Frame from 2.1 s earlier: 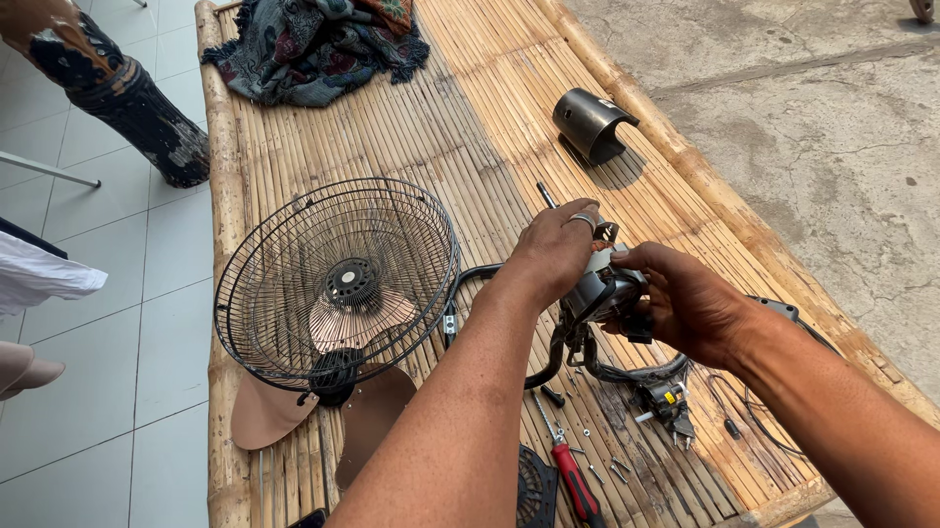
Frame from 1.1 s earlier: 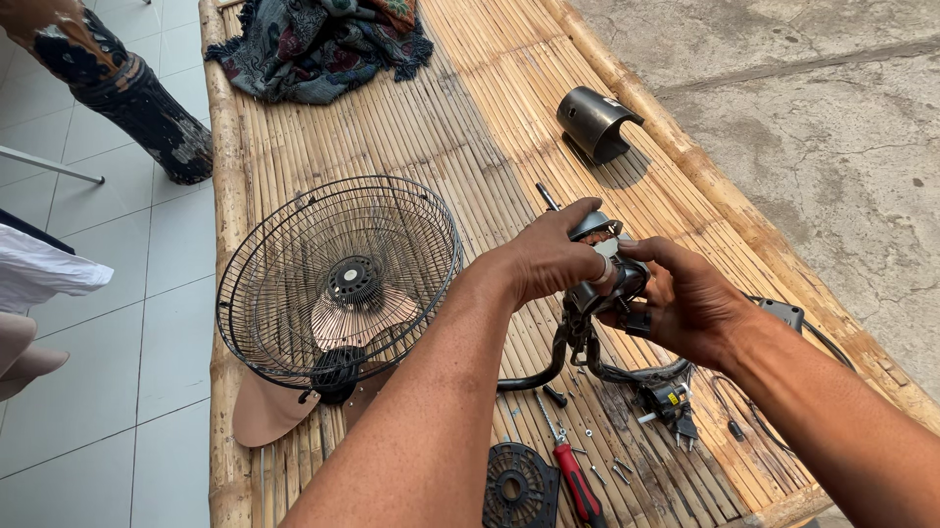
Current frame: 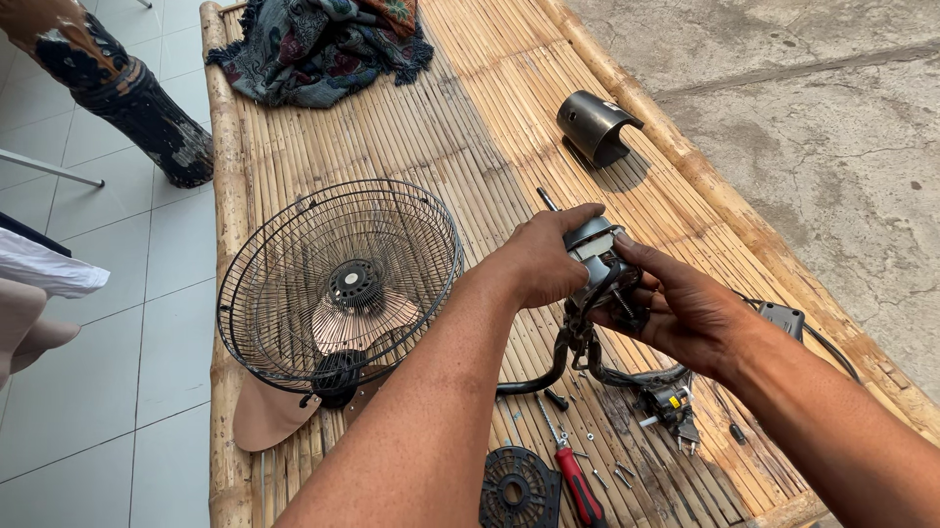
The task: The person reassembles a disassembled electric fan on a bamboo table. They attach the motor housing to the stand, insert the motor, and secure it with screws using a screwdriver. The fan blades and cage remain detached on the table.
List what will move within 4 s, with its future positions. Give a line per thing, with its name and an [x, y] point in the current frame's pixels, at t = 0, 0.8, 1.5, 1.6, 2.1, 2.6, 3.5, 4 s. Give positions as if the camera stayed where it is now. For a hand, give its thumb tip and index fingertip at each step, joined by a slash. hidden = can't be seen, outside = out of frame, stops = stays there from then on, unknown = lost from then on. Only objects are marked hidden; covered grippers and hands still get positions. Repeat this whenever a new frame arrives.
silver fan motor: [598, 263] [599, 262] [606, 264] [605, 262] [602, 254] [602, 252] [613, 257] [615, 246]
long silver screw: [626, 471] [626, 471] [626, 471] [626, 471] [626, 471] [626, 471] [635, 475] [682, 359]
left hand: [579, 288]/[600, 207] [568, 284]/[613, 222] [587, 296]/[606, 227] [608, 307]/[608, 214] [595, 298]/[580, 204] [587, 292]/[588, 205] [624, 289]/[595, 198] [604, 276]/[613, 184]
right hand: [620, 243]/[610, 267] [619, 247]/[609, 269] [619, 246]/[611, 268] [621, 245]/[610, 266] [622, 237]/[605, 260] [636, 251]/[615, 274] [637, 497]/[643, 492] [707, 350]/[702, 352]

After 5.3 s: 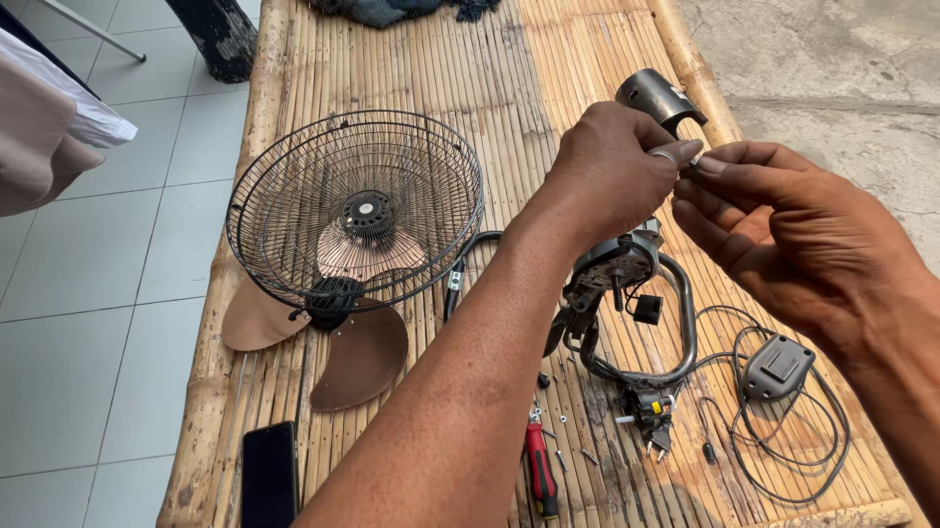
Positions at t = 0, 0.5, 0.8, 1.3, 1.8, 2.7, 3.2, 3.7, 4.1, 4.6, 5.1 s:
silver fan motor: [620, 257] [620, 257] [620, 257] [620, 257] [598, 232] [599, 239] [598, 235] [602, 230] [599, 239] [597, 238] [606, 240]
long silver screw: [693, 163] [702, 140] [718, 147] [682, 170] [635, 216] hidden hidden hidden hidden hidden hidden
left hand: [695, 147]/[677, 158] [727, 136]/[710, 143] [747, 151]/[724, 160] [685, 145]/[667, 151] [651, 185]/[638, 173] [644, 202]/[639, 195] [610, 213]/[635, 205] [622, 218]/[639, 208] [642, 221]/[633, 206] [633, 232]/[641, 201] [636, 223]/[654, 197]
right hand: [714, 164]/[709, 163] [754, 156]/[751, 157] [749, 170]/[760, 168] [712, 198]/[721, 196] [641, 243]/[650, 235] [633, 237]/[636, 239] [630, 234]/[628, 239] [635, 239]/[636, 235] [637, 241]/[631, 241] [639, 238]/[643, 241] [607, 394]/[602, 401]

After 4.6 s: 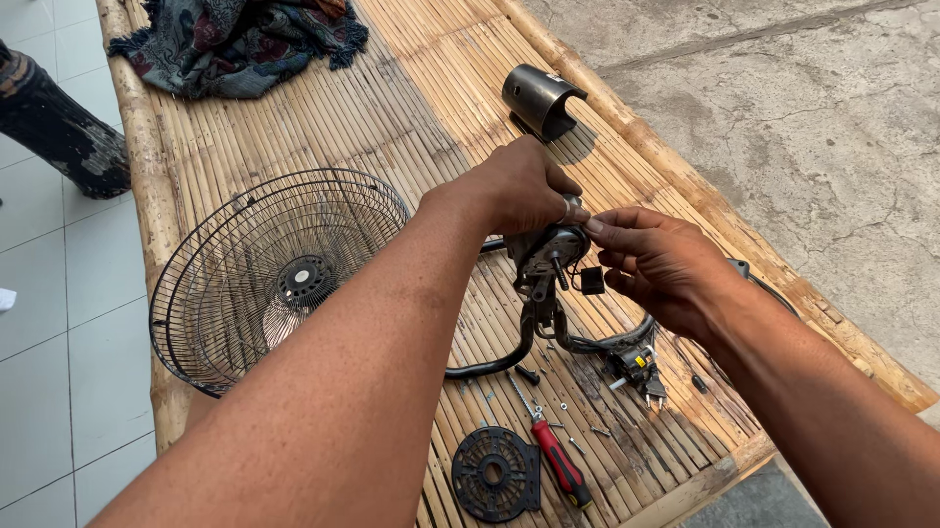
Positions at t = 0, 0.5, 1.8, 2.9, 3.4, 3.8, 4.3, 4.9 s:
red and black screwdriver: [552, 446] [552, 446] [646, 348] [634, 336] [632, 337] [635, 336] [633, 333] [633, 327]
right hand: [588, 226]/[592, 227] [611, 379]/[609, 387] [666, 366]/[641, 398] [660, 336]/[635, 382] [657, 339]/[615, 372] [666, 340]/[611, 371] [640, 353]/[638, 354] [636, 357]/[642, 354]

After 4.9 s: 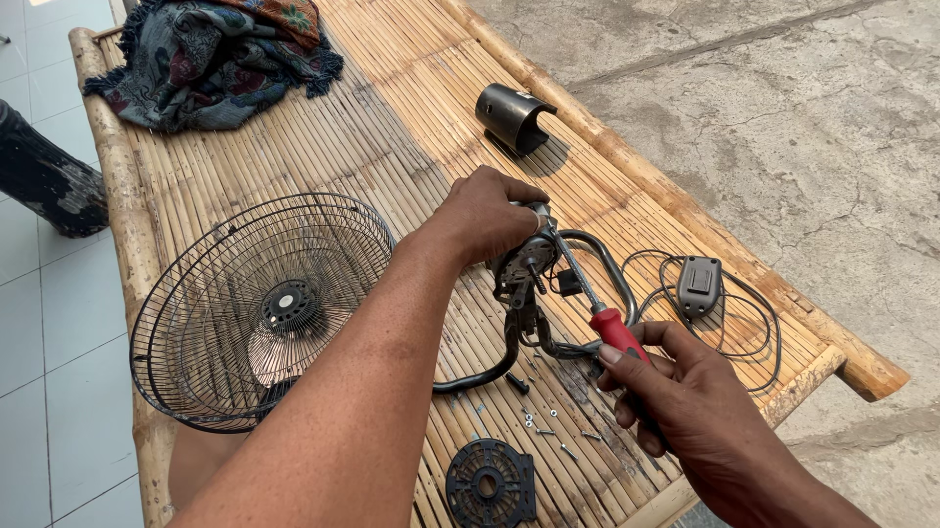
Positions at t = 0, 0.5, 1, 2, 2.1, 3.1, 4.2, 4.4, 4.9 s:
silver fan motor: [532, 251] [531, 248] [529, 246] [530, 252] [530, 252] [535, 280] [547, 264] [547, 265] [548, 281]
red and black screwdriver: [608, 326] [612, 326] [614, 325] [618, 338] [617, 337] [628, 400] [651, 394] [653, 398] [652, 425]
left hand: [536, 234]/[543, 202] [533, 240]/[543, 205] [536, 231]/[537, 201] [535, 236]/[538, 211] [537, 235]/[540, 211] [538, 252]/[536, 236] [547, 278]/[537, 241] [547, 282]/[540, 242] [538, 280]/[538, 245]
right hand: [614, 355]/[621, 352] [608, 352]/[616, 346] [628, 340]/[614, 363] [625, 361]/[621, 349] [625, 364]/[621, 343] [640, 394]/[614, 374] [640, 371]/[619, 382] [640, 378]/[621, 387] [639, 402]/[620, 410]

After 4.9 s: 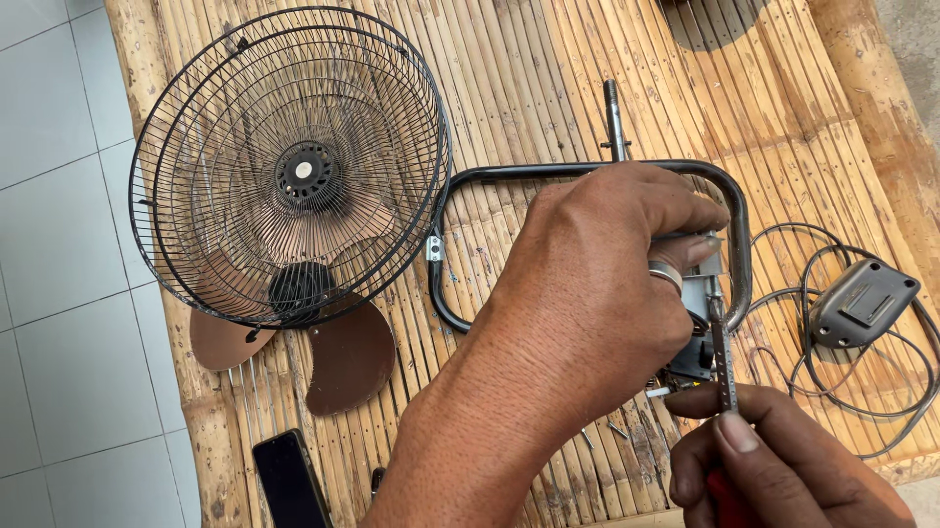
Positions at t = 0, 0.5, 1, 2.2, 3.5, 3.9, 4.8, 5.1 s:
silver fan motor: [696, 293] [690, 279] [702, 251] [709, 258] [702, 263] [702, 267] [695, 281] [694, 283]
red and black screwdriver: [731, 455] [747, 449] [751, 426] [743, 435] [733, 439] stops
left hand: [681, 285]/[711, 218] [682, 290]/[705, 206] [670, 286]/[700, 215] [695, 233]/[707, 183] [691, 243]/[710, 196] [689, 252]/[718, 205] [689, 245]/[727, 211] [676, 268]/[715, 223]
right hand: [731, 427]/[698, 410] [744, 368]/[760, 269] [749, 371]/[762, 284] [735, 379]/[753, 282] [731, 378]/[752, 281] [730, 377]/[753, 286] [723, 386]/[743, 297] [727, 386]/[741, 299]

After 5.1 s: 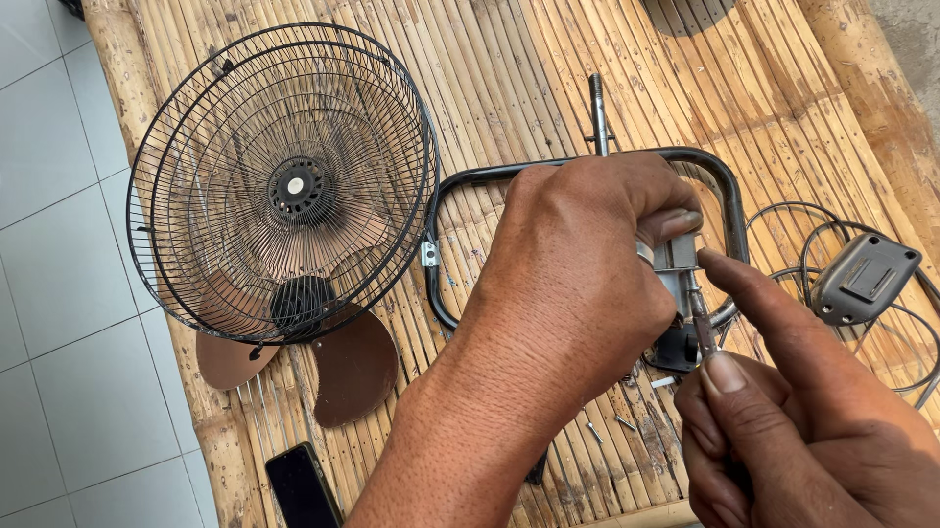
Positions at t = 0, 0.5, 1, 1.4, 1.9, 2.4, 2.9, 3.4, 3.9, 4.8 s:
silver fan motor: [674, 276] [672, 272] [673, 269] [668, 280] [662, 261] [656, 249] [656, 258] [649, 256] [638, 267] [633, 295]
red and black screwdriver: [726, 425] [720, 436] [739, 512] [739, 518] [719, 489] [734, 486] [731, 490] [713, 497] [715, 515] [712, 518]
left hand: [654, 262]/[689, 215] [645, 264]/[672, 215] [648, 258]/[682, 211] [655, 254]/[682, 216] [651, 240]/[675, 192] [665, 210]/[669, 187] [656, 206]/[666, 193] [610, 171]/[634, 169] [597, 184]/[620, 181] [624, 216]/[641, 216]
right hand: [719, 376]/[727, 287] [696, 371]/[706, 349] [711, 344]/[676, 360] [713, 335]/[677, 371] [679, 326]/[696, 354] [685, 298]/[658, 338] [671, 284]/[673, 292] [670, 294]/[663, 321] [626, 281]/[630, 310] [655, 279]/[661, 331]

